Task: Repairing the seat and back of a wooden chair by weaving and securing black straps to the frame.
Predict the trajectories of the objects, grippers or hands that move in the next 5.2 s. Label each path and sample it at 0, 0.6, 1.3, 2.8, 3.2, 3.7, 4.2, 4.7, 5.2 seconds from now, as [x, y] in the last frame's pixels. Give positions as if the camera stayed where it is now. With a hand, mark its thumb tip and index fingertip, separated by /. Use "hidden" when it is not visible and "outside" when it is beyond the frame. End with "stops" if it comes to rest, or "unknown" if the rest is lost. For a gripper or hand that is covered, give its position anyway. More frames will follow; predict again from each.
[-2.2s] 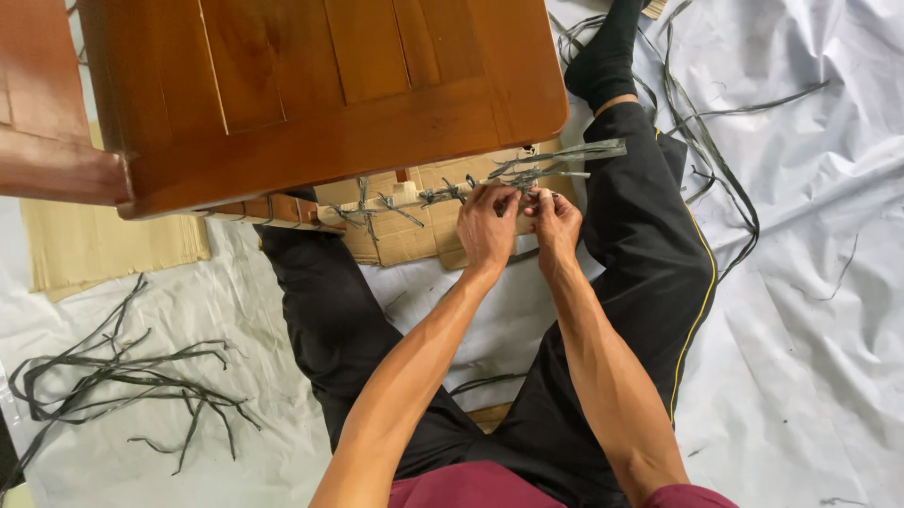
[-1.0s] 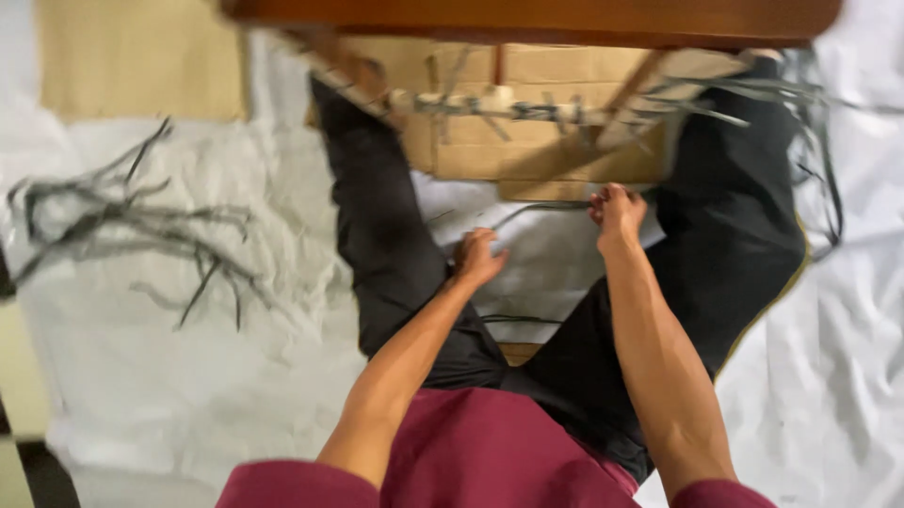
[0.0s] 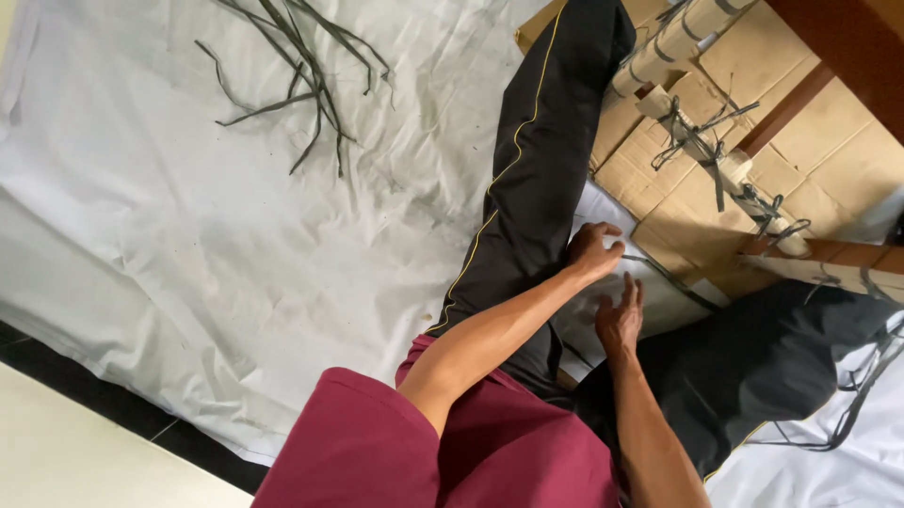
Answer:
bunch of long black straps: [855, 402] [855, 402] [855, 402] [852, 453] outside [873, 444] [870, 438] [900, 391] outside
single black strap: [671, 279] [671, 279] [665, 303] hidden hidden [655, 316] [662, 297] [666, 288] [654, 288]
left hand: [622, 240]/[619, 230] [614, 268]/[609, 255] [627, 329]/[635, 326] [644, 339]/[639, 346] [625, 309]/[614, 316] [650, 300]/[644, 295] [663, 233]/[660, 230] [647, 249]/[643, 244] [631, 255]/[628, 251]
right hand: [608, 294]/[628, 272] [577, 314]/[583, 303] [724, 457]/[723, 463] [843, 483]/[837, 487] outside [795, 362]/[831, 384] [857, 449]/[850, 449] [845, 325]/[901, 305] [827, 366]/[871, 377]

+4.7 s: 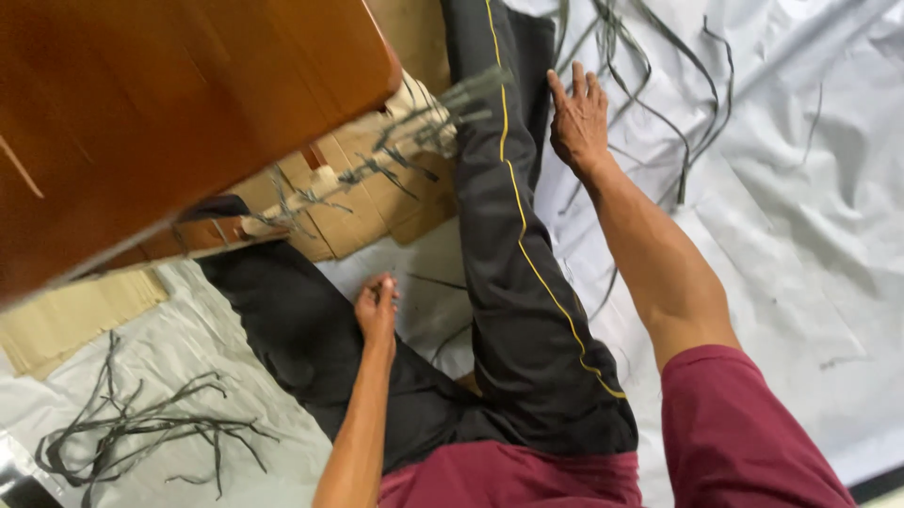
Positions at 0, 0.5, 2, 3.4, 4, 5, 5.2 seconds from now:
bunch of long black straps: [657, 99] [668, 92] [728, 167] [694, 141] [694, 141] [694, 141] hidden
left hand: [388, 282]/[388, 277] [399, 286]/[400, 282] [421, 296]/[426, 290] [461, 316]/[467, 305] [339, 371]/[325, 357] [320, 446]/[319, 459] [352, 417]/[352, 441]
right hand: [561, 120]/[553, 69] [593, 159]/[624, 123] [747, 254]/[771, 241] [580, 261]/[593, 249] [624, 235]/[634, 224] [200, 390]/[185, 381] [240, 365]/[227, 356]

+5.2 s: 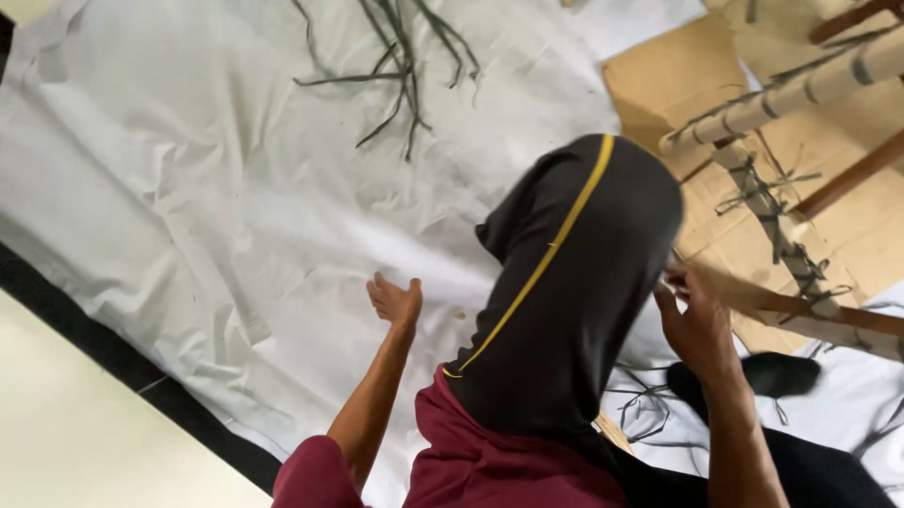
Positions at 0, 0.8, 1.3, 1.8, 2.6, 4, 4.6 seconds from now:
bundle of short black strap scraps: hidden hidden outside outside [890, 102] hidden [771, 295]
left hand: [416, 280]/[374, 274] [410, 261]/[375, 267] [420, 280]/[377, 285] [463, 229]/[425, 218] [561, 197]/[497, 187] [520, 222]/[448, 220] [571, 226]/[484, 210]
right hand: [660, 289]/[667, 268] [678, 150]/[701, 136] [859, 93]/outside [881, 106]/[894, 118] [839, 191]/[849, 190] unknown

